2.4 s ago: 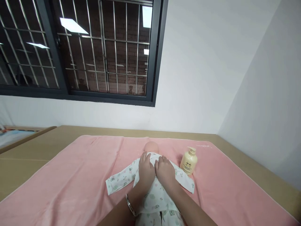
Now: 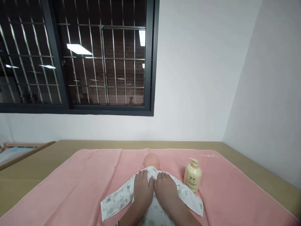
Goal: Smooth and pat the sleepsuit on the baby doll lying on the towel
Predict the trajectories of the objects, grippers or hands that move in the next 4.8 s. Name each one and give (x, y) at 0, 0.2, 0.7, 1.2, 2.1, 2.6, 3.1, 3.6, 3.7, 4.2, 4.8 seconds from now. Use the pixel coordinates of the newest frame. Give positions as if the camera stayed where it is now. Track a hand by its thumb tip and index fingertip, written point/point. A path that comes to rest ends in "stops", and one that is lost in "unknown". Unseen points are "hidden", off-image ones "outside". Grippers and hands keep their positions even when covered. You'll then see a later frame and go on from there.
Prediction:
white patterned sleepsuit top: (154, 201) (154, 198) (153, 195) (152, 202) (153, 206) (154, 206) (154, 208) (154, 207) (154, 206) (154, 206) (154, 204)
right hand: (156, 178)/(157, 177) (156, 178)/(157, 177) (156, 179)/(154, 174) (154, 180)/(153, 173) (154, 177)/(155, 174) (157, 175)/(156, 172) (157, 176)/(158, 169) (156, 177)/(156, 170) (156, 178)/(156, 172) (155, 176)/(156, 172) (156, 175)/(157, 167)

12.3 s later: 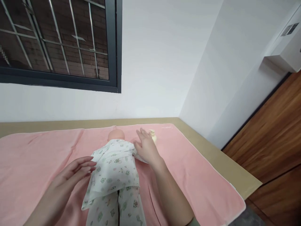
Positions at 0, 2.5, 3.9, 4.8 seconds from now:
left hand: (95, 163)/(94, 156) (107, 152)/(114, 141) (110, 148)/(110, 141) (112, 148)/(114, 147)
right hand: (135, 140)/(136, 129) (95, 180)/(108, 144) (116, 154)/(118, 144) (119, 143)/(121, 146)

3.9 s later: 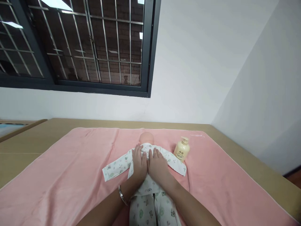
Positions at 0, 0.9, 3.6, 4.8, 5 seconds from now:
left hand: (144, 151)/(144, 145) (145, 151)/(146, 151) (81, 215)/(70, 203) (146, 149)/(145, 149) (145, 150)/(146, 150)
right hand: (149, 158)/(150, 148) (151, 147)/(152, 150) (152, 158)/(153, 156) (153, 152)/(150, 153) (151, 149)/(151, 148)

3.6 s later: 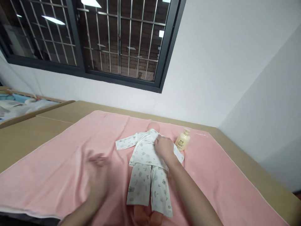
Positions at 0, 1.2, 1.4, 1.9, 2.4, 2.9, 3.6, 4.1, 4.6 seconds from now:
left hand: (105, 159)/(98, 152) (152, 134)/(150, 134) (151, 133)/(151, 135) (151, 134)/(150, 133) (150, 134)/(151, 132) (151, 134)/(151, 134) (151, 134)/(151, 133) (150, 134)/(151, 134) (149, 134)/(148, 134)
right hand: (157, 138)/(157, 139) (157, 137)/(155, 138) (156, 134)/(156, 135) (157, 134)/(157, 134) (155, 134)/(156, 135) (154, 137)/(154, 134) (154, 135)/(157, 132) (154, 135)/(156, 134) (155, 138)/(156, 138)

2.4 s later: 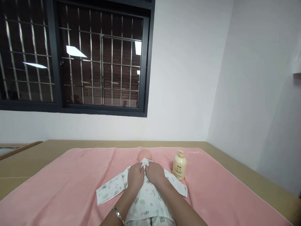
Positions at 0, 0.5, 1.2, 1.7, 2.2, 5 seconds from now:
right hand: (147, 164)/(148, 166) (146, 169)/(146, 165) (146, 166)/(149, 161) (146, 166)/(148, 163) (148, 171)/(149, 170) unknown

